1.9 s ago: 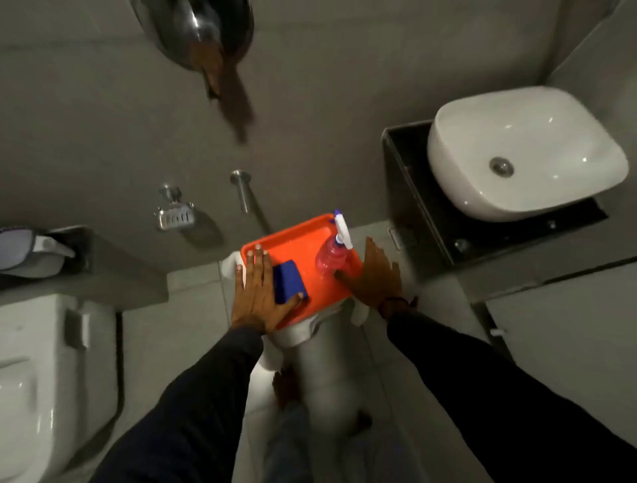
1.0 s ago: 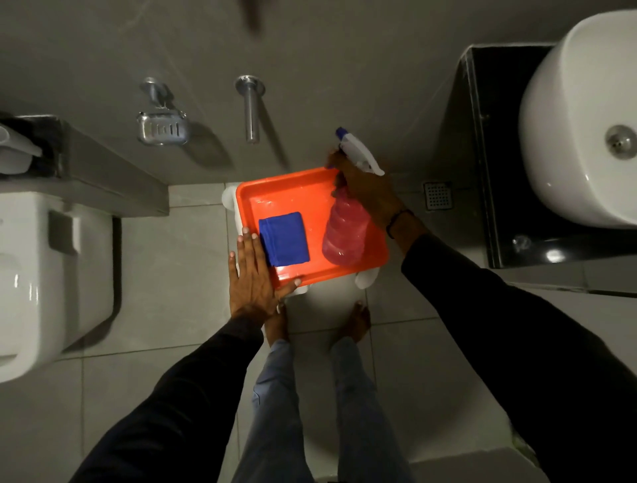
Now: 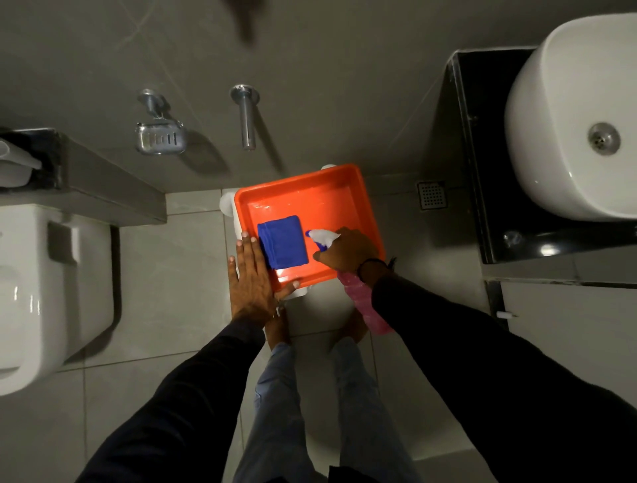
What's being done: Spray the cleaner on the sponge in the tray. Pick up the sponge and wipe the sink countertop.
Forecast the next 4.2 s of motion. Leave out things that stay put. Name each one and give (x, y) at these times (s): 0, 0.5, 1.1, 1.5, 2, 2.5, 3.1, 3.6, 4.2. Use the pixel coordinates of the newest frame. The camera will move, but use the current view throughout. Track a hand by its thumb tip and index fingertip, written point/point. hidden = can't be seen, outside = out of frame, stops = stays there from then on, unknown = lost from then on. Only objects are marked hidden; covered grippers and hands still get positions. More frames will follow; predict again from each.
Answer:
pink spray bottle: (355, 283) (341, 209) stops
blue sponge cloth: (283, 242) (283, 242) (285, 242) (285, 243) (361, 276) (511, 267) (541, 253) (513, 248) (514, 230)
left hand: (299, 280)/(255, 242) (282, 230)/(266, 204) (275, 230)/(273, 219) (273, 229)/(273, 218) (343, 270)/(335, 264) (486, 273)/(477, 268) (516, 255)/(503, 228) (505, 288)/(510, 250) (496, 251)/(512, 219)
right hand: (317, 249)/(315, 227) (339, 172)/(339, 178) (322, 253)/(351, 251) (288, 253)/(301, 254) (376, 269)/(381, 265) (515, 262)/(523, 263) outside (620, 164)/(626, 162) (617, 158)/(628, 153)

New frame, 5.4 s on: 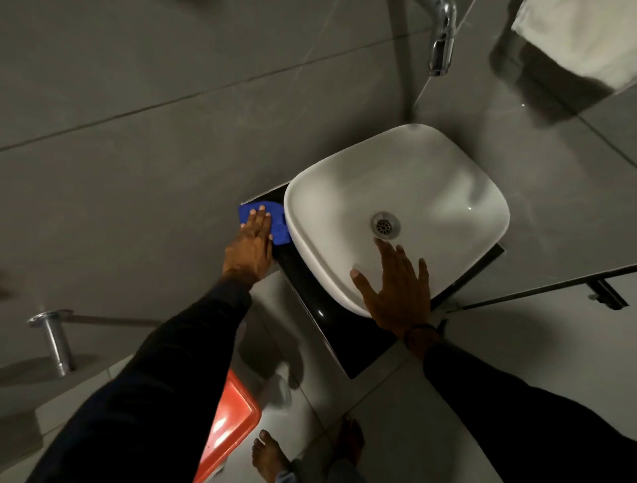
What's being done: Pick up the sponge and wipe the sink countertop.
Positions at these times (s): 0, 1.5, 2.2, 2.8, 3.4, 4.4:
blue sponge cloth: (265, 223) (316, 315) (357, 359) (357, 356) (426, 315) (446, 310)
left hand: (266, 237)/(262, 215) (325, 338)/(316, 307) (334, 391)/(336, 347) (356, 298)/(345, 257) (354, 295)/(341, 257) (352, 294)/(338, 256)
right hand: (356, 272)/(381, 237) (360, 271)/(375, 241) (410, 339)/(417, 343) (347, 399)/(357, 351) (429, 348)/(430, 304) (435, 354)/(436, 307)

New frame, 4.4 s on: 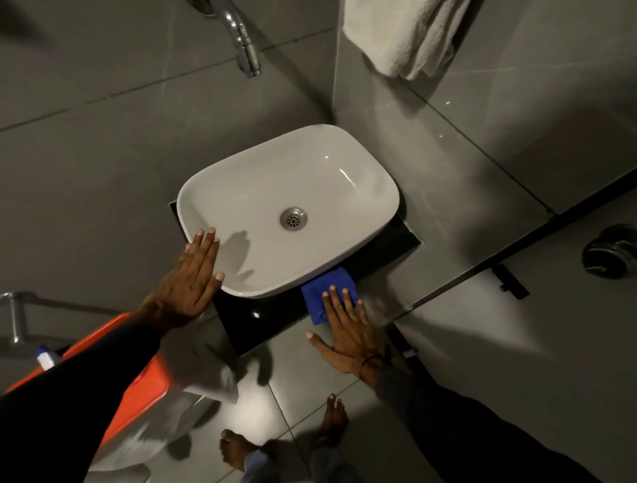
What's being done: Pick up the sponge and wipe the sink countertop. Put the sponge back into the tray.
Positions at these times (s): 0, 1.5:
blue sponge cloth: (330, 295) (108, 433)
left hand: (219, 273)/(213, 241) (93, 447)/(89, 454)
right hand: (308, 334)/(326, 293) (124, 421)/(130, 423)

